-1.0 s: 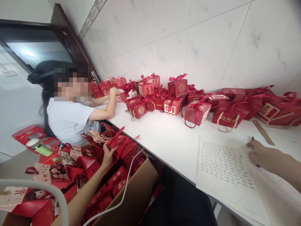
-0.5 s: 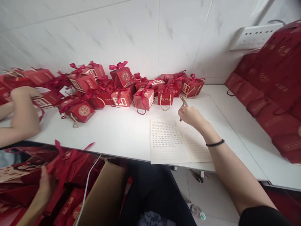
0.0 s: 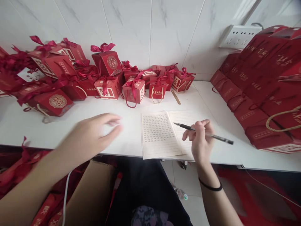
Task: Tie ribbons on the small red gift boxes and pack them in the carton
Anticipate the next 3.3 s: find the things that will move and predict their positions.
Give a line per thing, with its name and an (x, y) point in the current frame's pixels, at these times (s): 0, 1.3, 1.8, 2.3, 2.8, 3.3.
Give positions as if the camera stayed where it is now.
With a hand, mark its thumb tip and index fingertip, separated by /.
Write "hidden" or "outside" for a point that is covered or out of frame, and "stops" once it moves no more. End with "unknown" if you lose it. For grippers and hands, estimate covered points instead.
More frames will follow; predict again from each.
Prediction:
black and clear pen: (203, 133) (190, 131) stops
left hand: (131, 123)/(131, 121) (174, 135)/(172, 125) stops
right hand: (198, 120)/(197, 128) (174, 133)/(181, 142) (175, 134)/(181, 141) (176, 134)/(183, 142) (175, 134)/(181, 142) (179, 134)/(187, 142)

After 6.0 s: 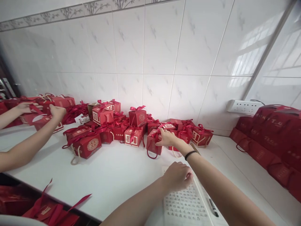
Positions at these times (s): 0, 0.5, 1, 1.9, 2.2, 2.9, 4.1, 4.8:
small red gift box with red cord handle: (155, 142) (180, 140) (186, 154) (183, 158) (183, 158) (183, 158) (185, 159) (187, 164)
left hand: (191, 178)/(190, 181) (197, 188)/(198, 187) (186, 157)/(178, 144) (185, 154)/(178, 141) (186, 156)/(179, 144) (188, 157)/(178, 147) (192, 162)/(181, 148) (191, 161)/(181, 150)
right hand: (156, 145)/(158, 130) (179, 151)/(190, 132) (184, 167)/(198, 149) (194, 160)/(195, 152) (195, 161)/(195, 153) (204, 157)/(205, 155) (182, 181)/(176, 177) (204, 160)/(208, 171)

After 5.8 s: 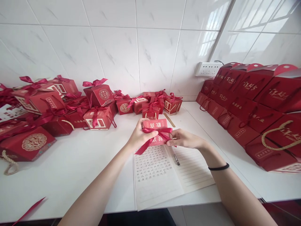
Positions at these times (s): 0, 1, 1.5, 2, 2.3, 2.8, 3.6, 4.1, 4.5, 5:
left hand: (158, 132)/(150, 123) (156, 129)/(149, 127) (149, 125)/(146, 127) (147, 124)/(146, 129) (147, 124)/(146, 129) (146, 123)/(145, 130) (145, 122)/(144, 126) (146, 122)/(143, 129) (145, 122)/(142, 128) (144, 123)/(142, 131)
right hand: (166, 144)/(172, 145) (165, 130)/(171, 135) (166, 127)/(171, 132) (167, 123)/(169, 129) stops

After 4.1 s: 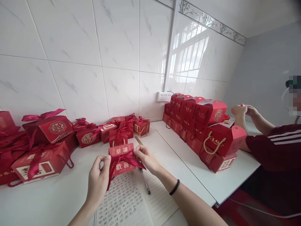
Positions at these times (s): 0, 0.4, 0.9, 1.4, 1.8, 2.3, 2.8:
right hand: (133, 149)/(137, 154) (133, 149)/(136, 154) (133, 150)/(137, 155) (133, 150)/(137, 155) (133, 150)/(137, 155) (135, 147)/(137, 154) (129, 172)/(134, 141)

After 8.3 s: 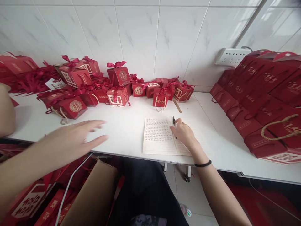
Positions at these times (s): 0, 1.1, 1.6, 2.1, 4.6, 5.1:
black and clear pen: (174, 122) (178, 126) (178, 128) (178, 128) (181, 131) (181, 131)
left hand: (102, 135)/(102, 125) (170, 130)/(171, 128) (174, 137)/(171, 128) (173, 137)/(171, 128) (170, 140)/(169, 129) (170, 140)/(168, 129)
right hand: (173, 126)/(175, 122) (176, 129)/(178, 134) (174, 136)/(178, 143) (174, 137)/(180, 143) unknown

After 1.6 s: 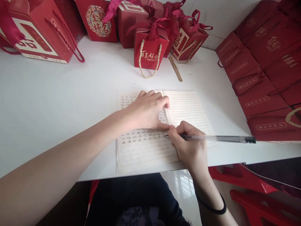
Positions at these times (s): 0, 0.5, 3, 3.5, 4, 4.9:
small red gift box with gold cord handle: (150, 50) (150, 50) (150, 50) (150, 50) (150, 50) (157, 58)
left hand: (170, 127)/(165, 110) (169, 128)/(166, 110) (164, 133)/(162, 114) (164, 133)/(161, 114) (167, 130)/(161, 112) (152, 77)/(157, 75)

